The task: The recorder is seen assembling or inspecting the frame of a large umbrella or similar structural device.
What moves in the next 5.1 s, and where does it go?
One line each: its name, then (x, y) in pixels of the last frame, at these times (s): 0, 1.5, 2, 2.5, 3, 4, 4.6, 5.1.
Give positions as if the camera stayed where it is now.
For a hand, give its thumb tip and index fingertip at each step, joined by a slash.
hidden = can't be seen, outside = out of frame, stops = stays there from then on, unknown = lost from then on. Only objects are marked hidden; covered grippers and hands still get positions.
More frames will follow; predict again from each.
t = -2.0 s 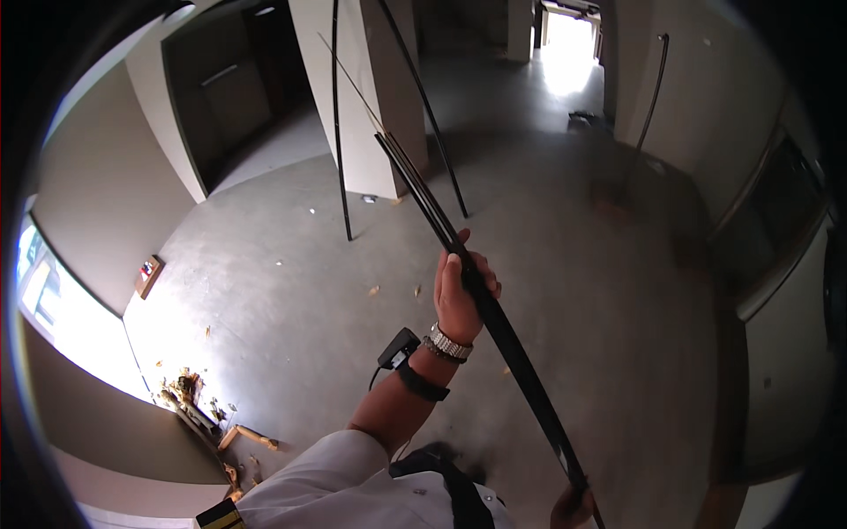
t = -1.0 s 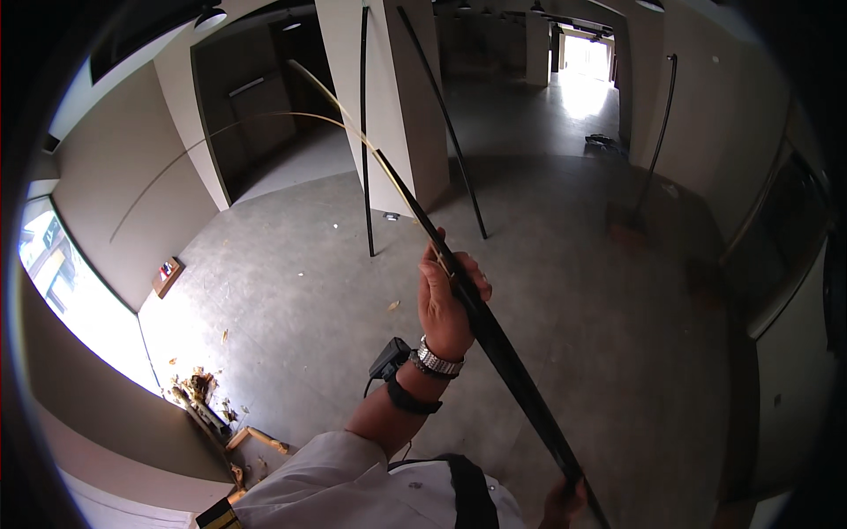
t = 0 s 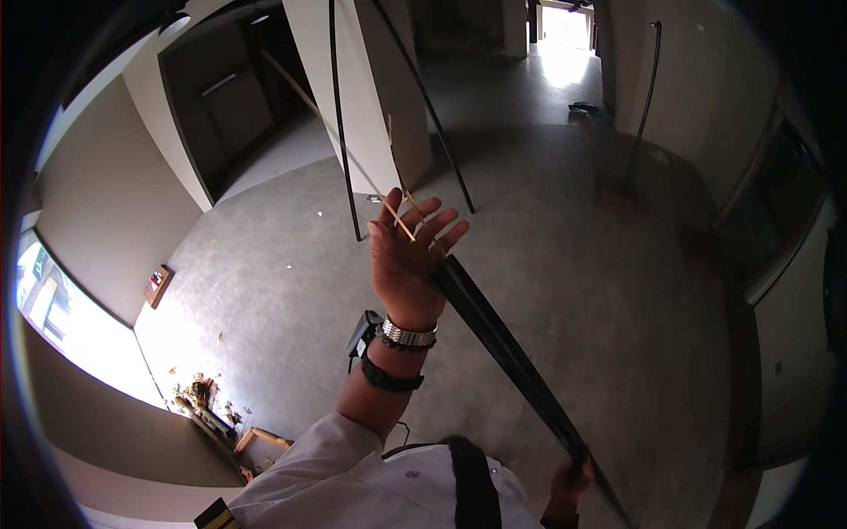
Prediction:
long black track rail: (521, 373) (519, 370) (508, 379) (504, 378) (508, 380) (566, 438) (578, 440) (563, 447)
left hand: (368, 226)/(406, 193) (391, 197)/(431, 199) (364, 197)/(401, 182) (366, 191)/(384, 200) (391, 212)/(410, 226) (379, 213)/(385, 201) (398, 225)/(425, 216) (367, 233)/(383, 229)
right hand: (588, 462)/(587, 448) (590, 456)/(588, 442) (590, 454)/(589, 441) (588, 457)/(587, 444) (588, 458)/(586, 445) (575, 454)/(580, 447) (571, 452)/(579, 445) (558, 451)/(562, 445)

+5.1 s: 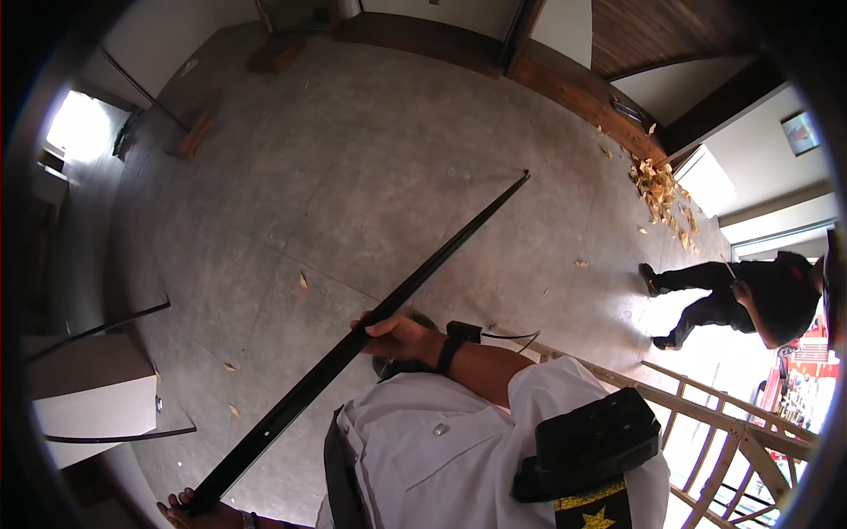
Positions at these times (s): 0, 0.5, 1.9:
long black track rail: (360, 335) (376, 337) (398, 323)
left hand: (168, 523)/(163, 501) (208, 518)/(209, 505) (224, 508)/(236, 499)
right hand: (371, 329)/(366, 319) (375, 324)/(375, 329) (385, 326)/(383, 331)

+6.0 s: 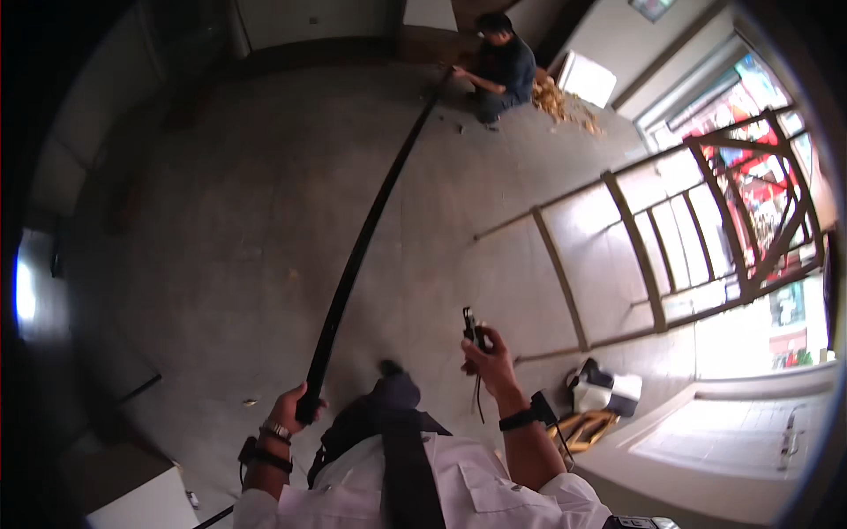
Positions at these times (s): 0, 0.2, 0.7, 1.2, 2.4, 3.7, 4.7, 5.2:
long black track rail: (364, 238) (366, 290) (446, 372) (460, 371) (466, 385) (473, 402) stops
small black connector with wires: (472, 332) (484, 392) (442, 494) (439, 495) (439, 499) (434, 509) (428, 493) (431, 494)
left hand: (302, 382)/(317, 387) (323, 379)/(346, 386) (436, 426)/(452, 419) (452, 437)/(467, 433) (449, 449)/(462, 442) (451, 436)/(472, 443) (447, 446)/(466, 438) (450, 442)/(467, 438)
right hand: (461, 346)/(471, 338) (477, 405)/(481, 391) (442, 512)/(448, 495) (440, 511)/(451, 498) (458, 514)/(444, 495) (424, 523)/(438, 516) (423, 510)/(425, 504) (425, 509)/(431, 505)

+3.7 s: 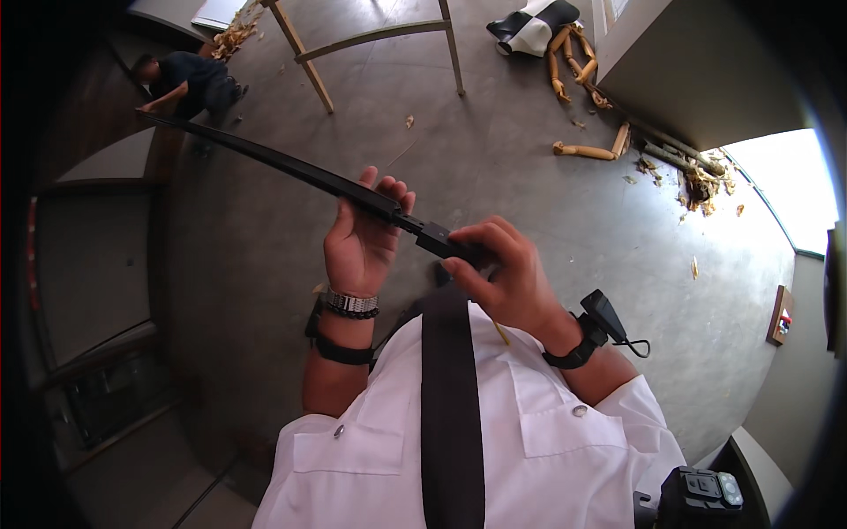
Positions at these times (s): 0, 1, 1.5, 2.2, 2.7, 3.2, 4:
small black connector with wires: (441, 242) (416, 241) (421, 237) (435, 232) (455, 230) (441, 230) (431, 227)
left hand: (339, 192)/(373, 167) (353, 200)/(368, 174) (348, 195)/(367, 173) (357, 186)/(372, 180) (342, 180)/(366, 179) (344, 175)/(366, 178) (361, 169)/(375, 175)
right hand: (458, 264)/(462, 241) (432, 257)/(442, 251) (435, 253)/(452, 244) (432, 245)/(448, 239) (458, 241)/(468, 238) (445, 251)/(455, 209) (437, 246)/(439, 209)

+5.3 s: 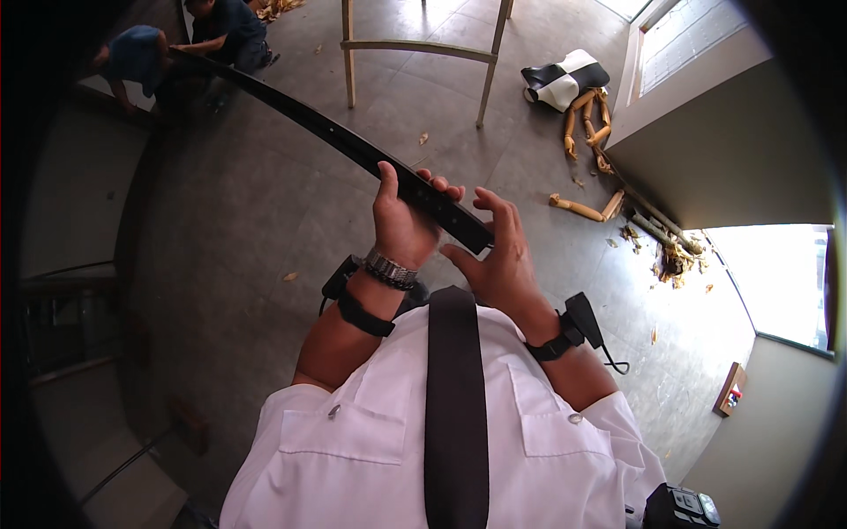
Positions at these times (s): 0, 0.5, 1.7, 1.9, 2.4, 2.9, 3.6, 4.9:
long black track rail: (324, 128) (323, 128) (316, 130) (314, 127) (322, 122) (326, 131) (318, 121) (331, 110)
small black connector with wires: (464, 229) (457, 226) (447, 230) (455, 233) (460, 226) (464, 226) (483, 219) (501, 212)
left hand: (378, 163)/(428, 176) (383, 158)/(417, 173) (396, 159)/(404, 180) (385, 161)/(407, 178) (389, 169)/(421, 177) (380, 171)/(420, 172) (403, 168)/(443, 160) (421, 176)/(443, 171)
right hand: (458, 242)/(481, 198) (466, 289)/(468, 284) (460, 255)/(469, 226) (463, 249)/(472, 230) (474, 239)/(474, 230) (502, 243)/(502, 227) (461, 267)/(455, 254) (493, 205)/(484, 186)

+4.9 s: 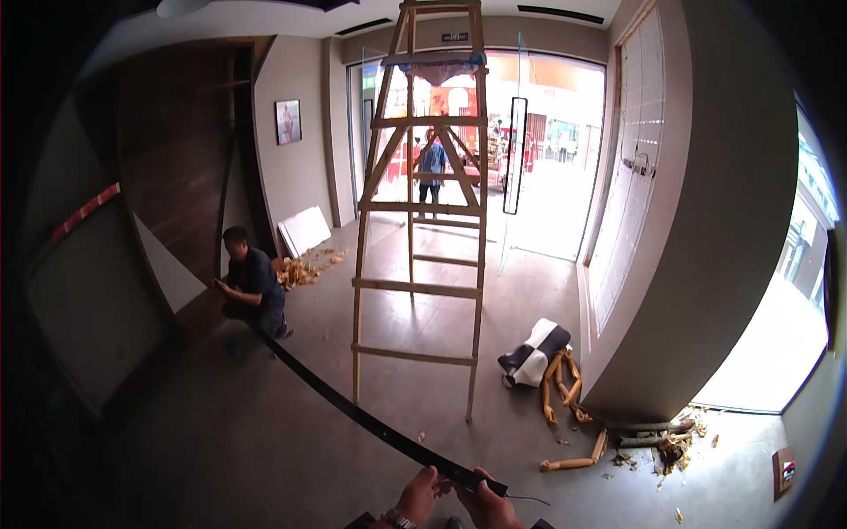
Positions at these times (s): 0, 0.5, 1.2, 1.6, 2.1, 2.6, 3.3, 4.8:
long black track rail: (360, 417) (391, 383) (362, 351) (342, 340) (344, 349) (361, 343) (371, 343) (326, 337)
small black connector with wires: (492, 487) (516, 433) hidden hidden hidden (516, 372) (502, 342) (439, 329)
left hand: (428, 469)/(445, 465) (379, 499)/(382, 505) outside (325, 429)/(331, 433) (323, 339)/(328, 343) (334, 332)/(342, 340) (321, 327)/(331, 330) (305, 325)/(304, 325)
right hand: (486, 483)/(477, 471) (509, 428)/(499, 421) (522, 389)/(510, 386) (535, 378)/(518, 379) (537, 402)/(524, 395) (502, 372)/(494, 372) (431, 352)/(425, 356) (406, 338)/(401, 340)

